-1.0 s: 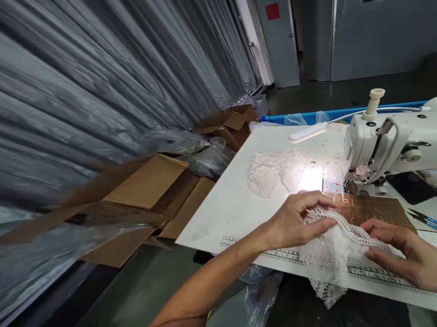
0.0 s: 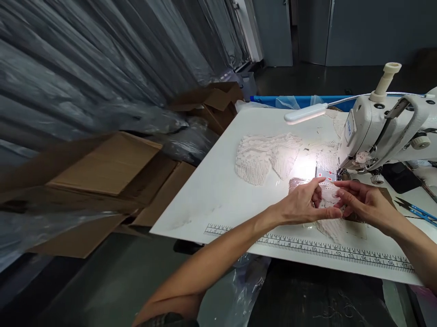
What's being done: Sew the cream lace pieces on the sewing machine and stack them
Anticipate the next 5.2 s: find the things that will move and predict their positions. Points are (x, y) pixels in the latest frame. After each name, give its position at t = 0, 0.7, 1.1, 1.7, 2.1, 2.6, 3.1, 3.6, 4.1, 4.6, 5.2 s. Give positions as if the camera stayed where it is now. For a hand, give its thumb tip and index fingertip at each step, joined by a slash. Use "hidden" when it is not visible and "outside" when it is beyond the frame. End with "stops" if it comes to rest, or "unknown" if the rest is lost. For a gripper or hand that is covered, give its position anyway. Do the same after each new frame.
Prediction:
cream lace piece: (333, 209) (322, 202) (320, 203) (320, 204) (319, 204) (318, 204) (318, 204) (320, 209) (326, 199) stops
left hand: (338, 213)/(329, 179) (320, 194)/(318, 179) (317, 195)/(315, 180) (315, 193)/(314, 180) (317, 195)/(314, 181) (315, 194)/(314, 181) (316, 190)/(314, 177) (327, 199)/(327, 199) (333, 193)/(333, 184) (330, 189)/(333, 183) (330, 188)/(333, 184)
right hand: (337, 190)/(331, 187) (343, 197)/(332, 185) (343, 197)/(331, 184) (342, 209)/(330, 202) (343, 208)/(330, 201) (343, 208)/(329, 202) (343, 208)/(329, 201) (342, 208)/(330, 202) (347, 200)/(334, 193) stops

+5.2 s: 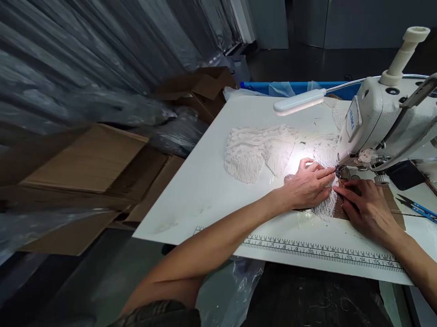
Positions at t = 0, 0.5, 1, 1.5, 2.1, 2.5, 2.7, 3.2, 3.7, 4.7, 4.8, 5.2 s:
cream lace piece: (326, 194) (326, 195) (327, 193) (326, 183) (331, 184) (332, 187) (330, 185) stops
left hand: (329, 186)/(332, 181) (333, 187)/(330, 187) (333, 181)/(332, 177) (329, 166)/(331, 161) (330, 201)/(328, 198) (334, 194)/(331, 192) (336, 194)/(333, 190) (334, 193)/(333, 194) (335, 196)/(333, 197) (333, 198)/(330, 202) stops
right hand: (346, 197)/(334, 189) (346, 197)/(335, 189) (342, 192)/(336, 180) (344, 192)/(336, 181) (368, 205)/(353, 194) (339, 204)/(338, 194) (341, 192)/(340, 193) (342, 211)/(334, 198) (347, 214)/(334, 204) (346, 194)/(336, 185) (346, 194)/(336, 184) (347, 198)/(332, 192)

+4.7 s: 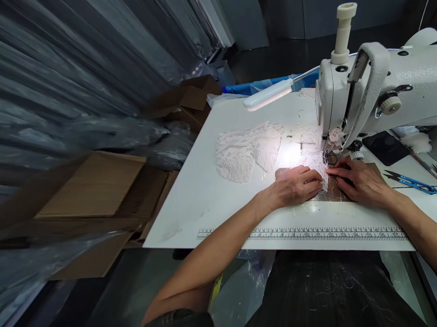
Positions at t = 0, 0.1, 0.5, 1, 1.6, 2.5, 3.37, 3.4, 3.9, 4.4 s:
cream lace piece: (317, 169) (317, 169) (316, 170) (316, 169) (313, 164) (313, 158) (310, 151) (309, 151) (309, 150) (306, 143)
left hand: (320, 183)/(319, 187) (321, 183)/(319, 187) (320, 183)/(317, 187) (313, 195)/(316, 194) (313, 193)/(315, 189) (317, 188)/(319, 176) (321, 180)/(320, 164) (321, 180)/(320, 163) (321, 180)/(321, 161) (323, 176)/(318, 153)
right hand: (334, 178)/(324, 171) (334, 177)/(324, 170) (335, 181)/(321, 178) (335, 182)/(321, 179) (333, 179)/(321, 173) (332, 174)/(323, 166) (337, 170)/(328, 164) (337, 168)/(329, 164) (336, 167)/(335, 161) (338, 173)/(332, 160)

